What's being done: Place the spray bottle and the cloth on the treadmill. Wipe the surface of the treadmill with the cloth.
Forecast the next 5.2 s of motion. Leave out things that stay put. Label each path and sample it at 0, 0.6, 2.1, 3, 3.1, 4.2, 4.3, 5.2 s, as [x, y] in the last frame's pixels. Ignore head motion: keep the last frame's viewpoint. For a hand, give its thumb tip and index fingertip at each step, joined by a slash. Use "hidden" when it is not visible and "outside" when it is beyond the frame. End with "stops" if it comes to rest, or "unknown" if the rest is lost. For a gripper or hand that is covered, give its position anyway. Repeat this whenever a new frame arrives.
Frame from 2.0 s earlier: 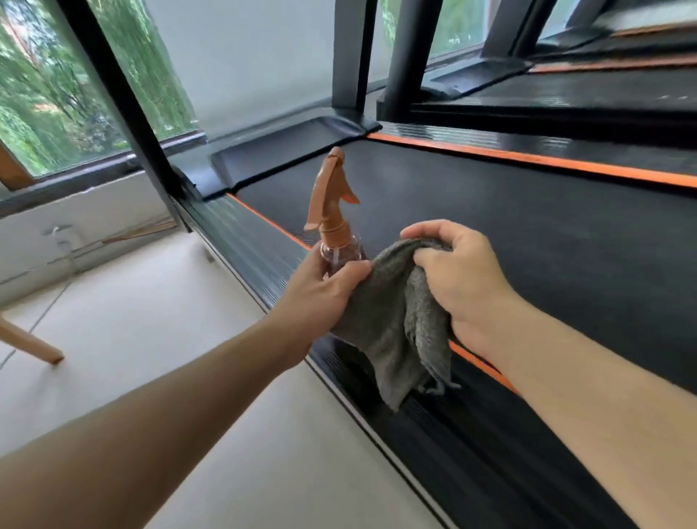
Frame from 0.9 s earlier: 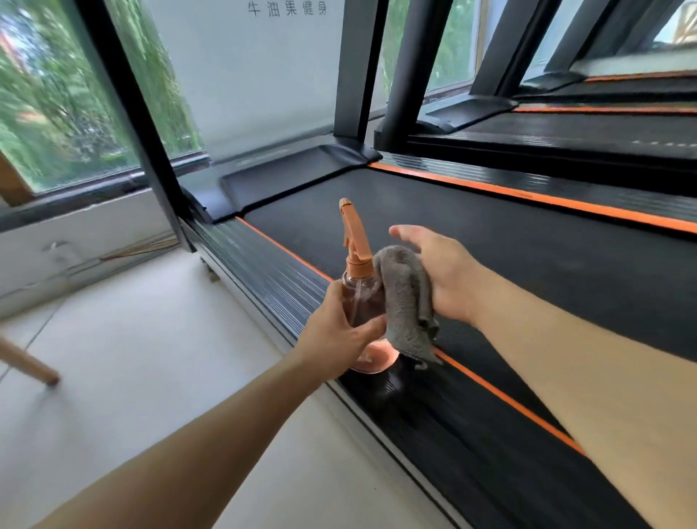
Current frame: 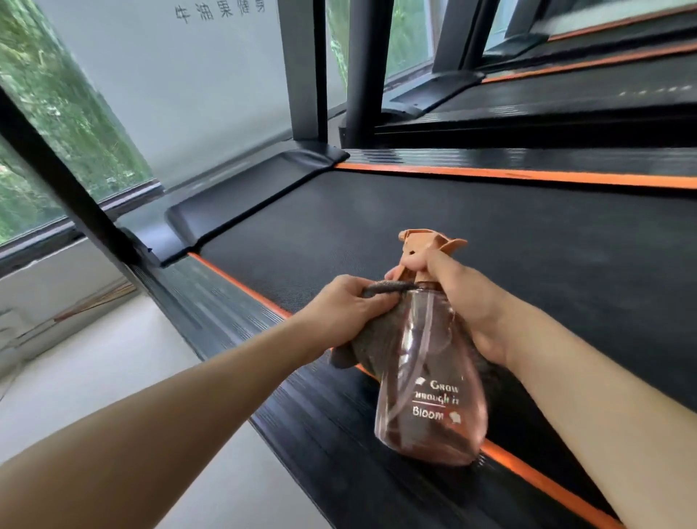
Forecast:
pink spray bottle with orange trigger: [429, 354] [245, 314] [220, 287] [248, 304] [256, 305] [158, 230] [153, 234] [134, 244]
gray cloth: [370, 333] [210, 298] [185, 296] [178, 304] [171, 290] [212, 287] [216, 281] [191, 254]
left hand: [395, 293]/[396, 305] [181, 257]/[198, 273] [167, 316]/[166, 312] [151, 289]/[159, 292] [136, 274]/[148, 272] [206, 303]/[221, 291] [208, 305]/[224, 286] [181, 277]/[194, 273]
right hand: [397, 259]/[382, 284] [211, 251]/[216, 265] [164, 238]/[187, 265] [193, 266]/[215, 290] [202, 263]/[222, 284] [105, 167]/[117, 188] [96, 177]/[108, 189] [135, 260]/[158, 237]

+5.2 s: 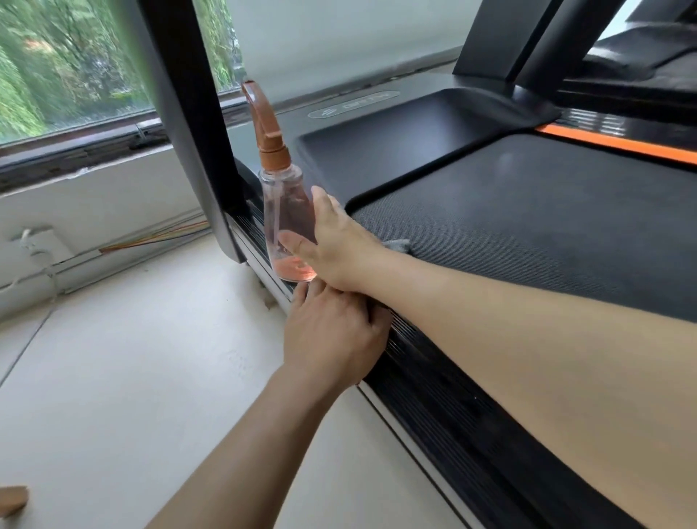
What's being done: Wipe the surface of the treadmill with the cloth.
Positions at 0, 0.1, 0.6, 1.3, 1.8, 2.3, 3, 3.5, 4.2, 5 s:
gray cloth: [392, 249] [355, 246] [418, 373] [420, 293] [507, 356] [509, 357] [519, 274] [489, 277] [453, 258] [475, 263]
left hand: [383, 298]/[375, 278] [391, 316]/[389, 282] [391, 343]/[384, 341] [430, 318]/[407, 265] [555, 408]/[526, 320] [436, 384]/[460, 373] [440, 293]/[454, 301] [437, 273]/[459, 275] [411, 270]/[409, 277] [448, 281]/[421, 277]
right hand: [286, 234]/[316, 194] [337, 258]/[349, 228] [431, 382]/[443, 291] [423, 297]/[440, 265] [524, 350]/[537, 361] [561, 292]/[556, 283] [484, 320]/[464, 297] [485, 290]/[504, 288] [452, 285]/[430, 263] [462, 302]/[440, 281]

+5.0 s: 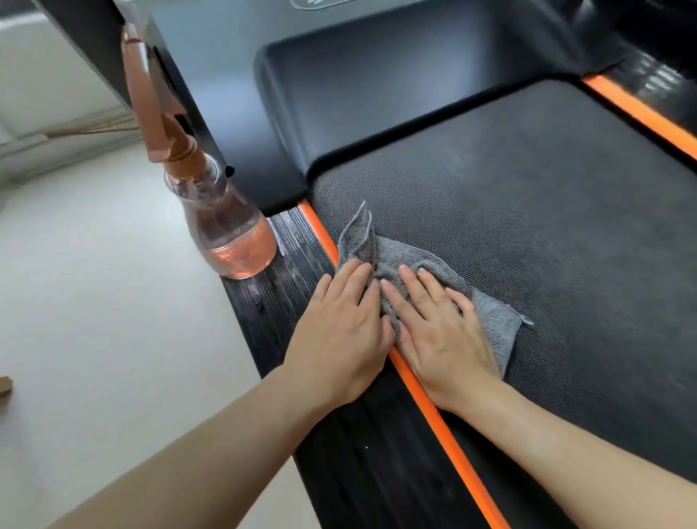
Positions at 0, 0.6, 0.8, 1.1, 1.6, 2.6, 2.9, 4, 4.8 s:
gray cloth: [425, 284] [468, 231] [421, 252] [483, 181] [481, 180] [392, 153] [403, 241] [490, 286] [478, 315]
left hand: [384, 310]/[368, 283] [378, 299]/[361, 260] [373, 298]/[359, 253] [370, 298]/[358, 266] [375, 300]/[363, 272] [374, 305]/[364, 281] [375, 303]/[362, 279] [454, 370]/[443, 334] [442, 337]/[423, 284]
right hand: [400, 321]/[389, 286] [455, 238]/[453, 205] [395, 283]/[389, 251] [477, 208]/[478, 190] [474, 192]/[480, 180] [404, 162]/[410, 138] [403, 256]/[398, 231] [478, 251]/[493, 218] [446, 332]/[440, 298]

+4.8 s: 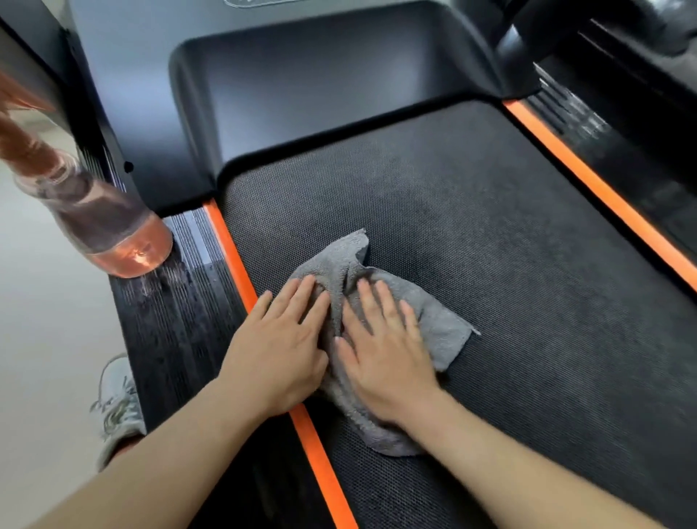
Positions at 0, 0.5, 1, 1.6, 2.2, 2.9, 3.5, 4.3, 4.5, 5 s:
gray cloth: [370, 322] [393, 336] [423, 340] [425, 341] [484, 277] [506, 271] [386, 330] [496, 332] [394, 373] [437, 394]
left hand: [324, 343]/[323, 290] [329, 335]/[324, 302] [406, 343]/[399, 308] [491, 339]/[473, 296] [561, 303]/[552, 270] [549, 276]/[551, 250] [428, 338]/[409, 301] [360, 379]/[359, 335] [336, 387]/[336, 358] [365, 405]/[359, 398]
right hand: [338, 337]/[344, 303] [341, 348]/[351, 318] [371, 362]/[380, 299] [567, 319]/[562, 291] [581, 318]/[585, 280] [576, 320]/[573, 286] [574, 317]/[567, 292] [452, 330]/[470, 305] [331, 409]/[323, 365] [369, 478]/[349, 419]

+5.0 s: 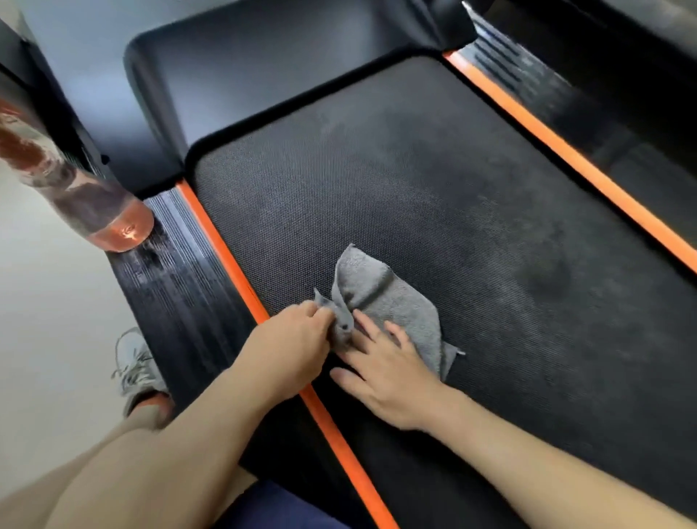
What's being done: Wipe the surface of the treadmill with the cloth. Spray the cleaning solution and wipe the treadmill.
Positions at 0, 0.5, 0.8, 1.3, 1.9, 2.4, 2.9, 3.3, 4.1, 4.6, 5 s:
pink spray bottle with orange trigger: [71, 191] [71, 191] [71, 191] [71, 191] [71, 191] [71, 191] [71, 191] [71, 191] [133, 188] [318, 243] [349, 249]
gray cloth: [387, 311] [410, 292] [371, 296] [335, 259] [314, 147] [276, 171] [345, 199] [333, 248] [334, 252] [431, 224] [438, 229]
left hand: [327, 325]/[325, 324] [302, 314]/[320, 293] [321, 325]/[325, 291] [288, 270]/[279, 240] [327, 170]/[308, 145] [266, 210]/[238, 192] [335, 270]/[327, 241] [239, 268]/[242, 251] [147, 155]/[142, 153] [353, 238]/[374, 187] [388, 229]/[388, 215]
right hand: [332, 374]/[321, 342] [384, 294]/[400, 263] [338, 300]/[342, 266] [288, 253]/[281, 224] [309, 127]/[313, 104] [251, 161]/[255, 133] [332, 199]/[343, 179] [324, 238]/[328, 211] [341, 222]/[344, 195] [446, 208]/[463, 183] [473, 204]/[473, 185]

